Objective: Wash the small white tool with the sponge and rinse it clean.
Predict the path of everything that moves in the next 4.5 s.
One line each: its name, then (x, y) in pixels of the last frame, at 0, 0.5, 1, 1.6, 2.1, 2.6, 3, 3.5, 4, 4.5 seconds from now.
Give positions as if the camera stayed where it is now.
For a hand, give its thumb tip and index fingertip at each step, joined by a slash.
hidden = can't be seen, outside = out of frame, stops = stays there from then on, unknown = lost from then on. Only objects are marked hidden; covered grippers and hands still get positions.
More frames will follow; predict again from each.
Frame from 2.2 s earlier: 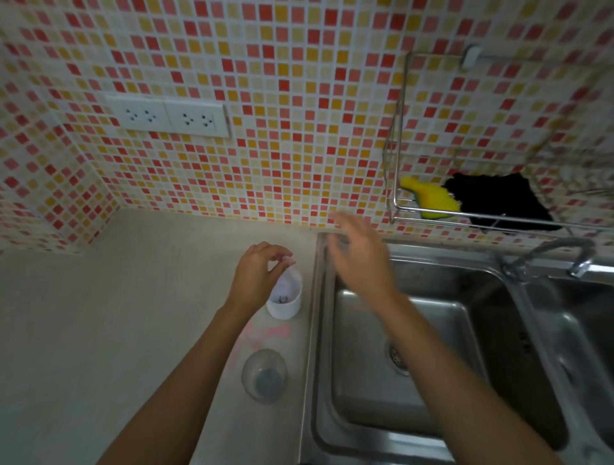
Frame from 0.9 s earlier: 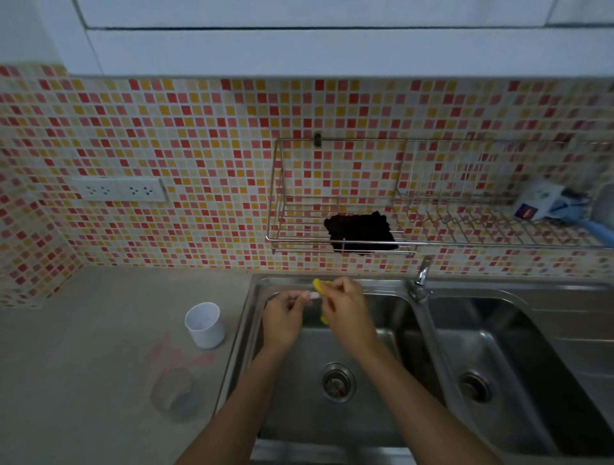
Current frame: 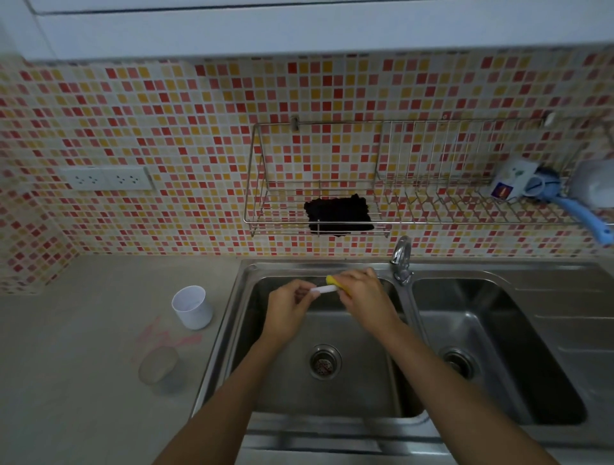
small white stick tool: (324, 289) (321, 285) (324, 287) (324, 271) (334, 286) (389, 289) (386, 290) (390, 288) (347, 287) (338, 296)
yellow and green sponge: (335, 282) (332, 280) (332, 281) (338, 268) (343, 293) (400, 285) (404, 300) (395, 321) (386, 316) (397, 299)
left hand: (316, 292)/(315, 287) (313, 282)/(316, 288) (324, 295)/(321, 283) (312, 269)/(314, 274) (330, 278)/(333, 288) (383, 278)/(385, 277) (384, 277)/(387, 278) (390, 280)/(392, 277) (341, 282)/(341, 277) (331, 289)/(332, 286)
right hand: (340, 292)/(333, 276) (336, 298)/(331, 273) (340, 295)/(333, 280) (340, 282)/(337, 260) (349, 307)/(343, 287) (404, 286)/(407, 271) (408, 290)/(411, 274) (397, 301)/(391, 296) (383, 289)/(377, 291) (399, 271)/(394, 270)

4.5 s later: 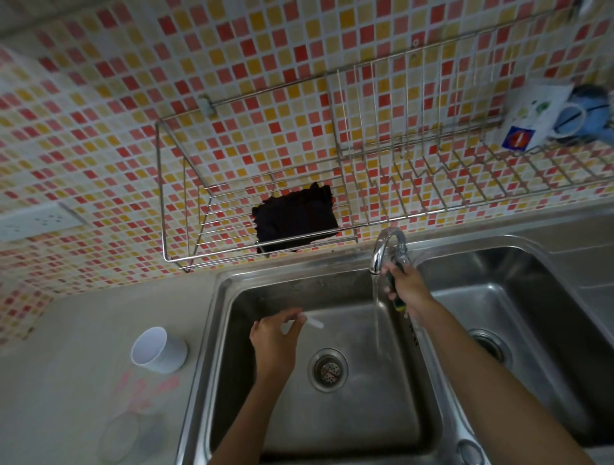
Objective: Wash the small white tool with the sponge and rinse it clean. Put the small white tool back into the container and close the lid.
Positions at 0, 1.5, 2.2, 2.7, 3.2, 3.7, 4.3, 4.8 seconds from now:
small white stick tool: (312, 321) (216, 318) (125, 326) (132, 348) (140, 345) (143, 346) hidden hidden
yellow and green sponge: (396, 295) (262, 220) (224, 228) (238, 229) stops
white cup-shaped container lid: (159, 350) (159, 350) (159, 350) (159, 350) (153, 352) (156, 351) (155, 357) (127, 406)
left hand: (302, 314)/(303, 309) (209, 308)/(208, 308) (117, 318)/(118, 318) (128, 343)/(133, 339) (136, 339)/(144, 334) (137, 336)/(145, 332) (84, 401)/(95, 363) outside/(125, 417)
right hand: (391, 266)/(385, 266) (217, 214)/(224, 189) (169, 236)/(170, 228) (146, 372)/(174, 325) (131, 376)/(150, 338) (136, 372)/(153, 336) (146, 388)/(161, 339) (130, 431)/(124, 378)

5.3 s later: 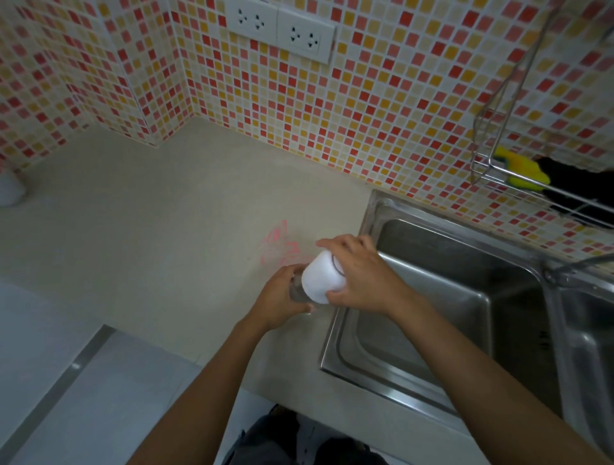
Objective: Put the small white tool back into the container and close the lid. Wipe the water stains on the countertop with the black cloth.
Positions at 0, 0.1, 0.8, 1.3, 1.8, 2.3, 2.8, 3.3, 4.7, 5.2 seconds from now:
white cup-shaped container lid: (323, 277) (316, 278) (306, 282) (308, 282) (310, 280) (310, 280) (310, 280) (310, 280) (315, 283) (223, 173)
clear container base: (299, 290) (297, 293) (298, 301) (302, 303) hidden hidden hidden hidden (303, 300) (237, 192)
black cloth: (579, 192) (579, 192) (579, 192) (579, 192) (579, 192) (579, 192) (579, 192) (576, 188) (334, 250) (256, 272)
left hand: (314, 312)/(307, 271) (313, 311)/(308, 274) (323, 305)/(302, 266) (324, 307)/(308, 266) (285, 306)/(302, 258) (388, 240)/(376, 192) (581, 180)/(559, 138) (576, 179)/(557, 138) (322, 306)/(316, 261) (248, 199)/(213, 159)
right hand: (326, 294)/(319, 239) (317, 296)/(316, 239) (304, 268)/(308, 246) (321, 259)/(310, 261) (326, 264)/(332, 244) (448, 282)/(482, 250) (575, 176)/(613, 147) (582, 194)/(578, 176) (338, 255)/(341, 239) (234, 278)/(248, 252)

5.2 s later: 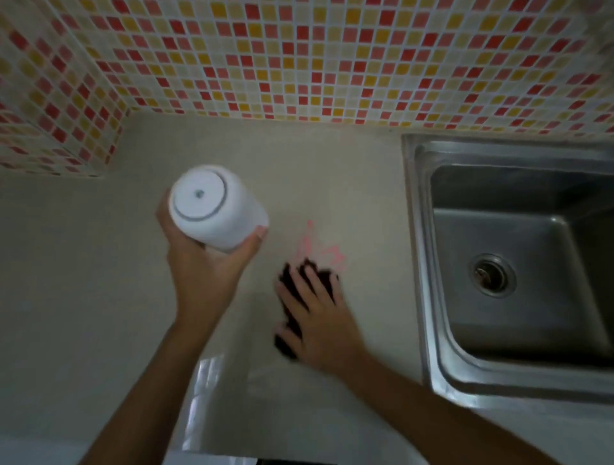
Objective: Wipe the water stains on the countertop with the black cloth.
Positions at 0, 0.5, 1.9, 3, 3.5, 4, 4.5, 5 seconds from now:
white cup-shaped container lid: (213, 206) (182, 188) (163, 199) (163, 193) (194, 198) (210, 219) (196, 210) (178, 197)
clear container base: (247, 230) (219, 213) (203, 223) (206, 220) (234, 227) (249, 244) (234, 238) (216, 223)
black cloth: (303, 307) (307, 299) (343, 168) (369, 185) (311, 365) (388, 288) (357, 218) (332, 264)
left hand: (267, 232)/(189, 188) (228, 211)/(159, 168) (207, 218)/(146, 177) (208, 212)/(138, 176) (238, 220)/(170, 179) (252, 239)/(183, 200) (236, 227)/(166, 198) (220, 215)/(150, 180)
right hand: (280, 327)/(282, 284) (276, 319)/(289, 274) (320, 166)/(344, 149) (353, 184)/(371, 166) (291, 388)/(291, 337) (369, 293)/(381, 258) (334, 218)/(353, 196) (315, 273)/(323, 245)

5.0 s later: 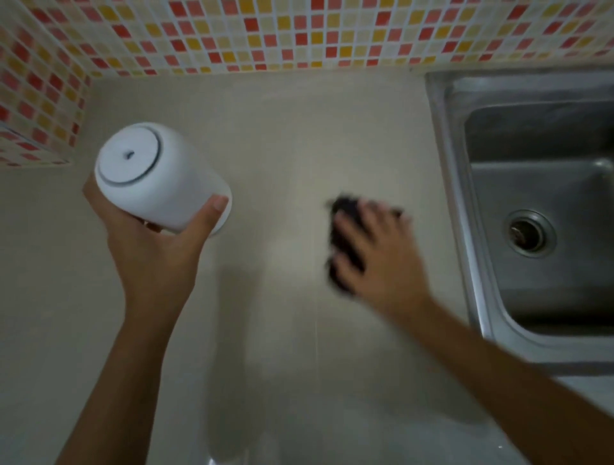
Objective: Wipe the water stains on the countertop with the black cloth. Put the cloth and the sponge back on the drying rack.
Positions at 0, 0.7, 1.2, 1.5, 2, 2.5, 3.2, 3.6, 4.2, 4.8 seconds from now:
white cup-shaped container lid: (156, 176) (208, 160) (316, 191) (338, 208) stops
clear container base: (213, 207) (254, 190) (328, 230) (340, 246) hidden hidden hidden hidden hidden hidden
black cloth: (357, 242) (360, 175) (401, 304) (415, 310) (426, 322) (458, 322) hidden outside outside outside
left hand: (216, 196)/(116, 158) (262, 181)/(178, 140) (358, 218)/(291, 165) (376, 240)/(319, 180) (410, 296)/(415, 265) (444, 283)/(439, 279) unknown
right hand: (338, 254)/(343, 220) (343, 184)/(352, 155) (380, 320)/(377, 268) (392, 324)/(392, 274) (438, 303)/(455, 282) (503, 289)/(513, 272) unknown

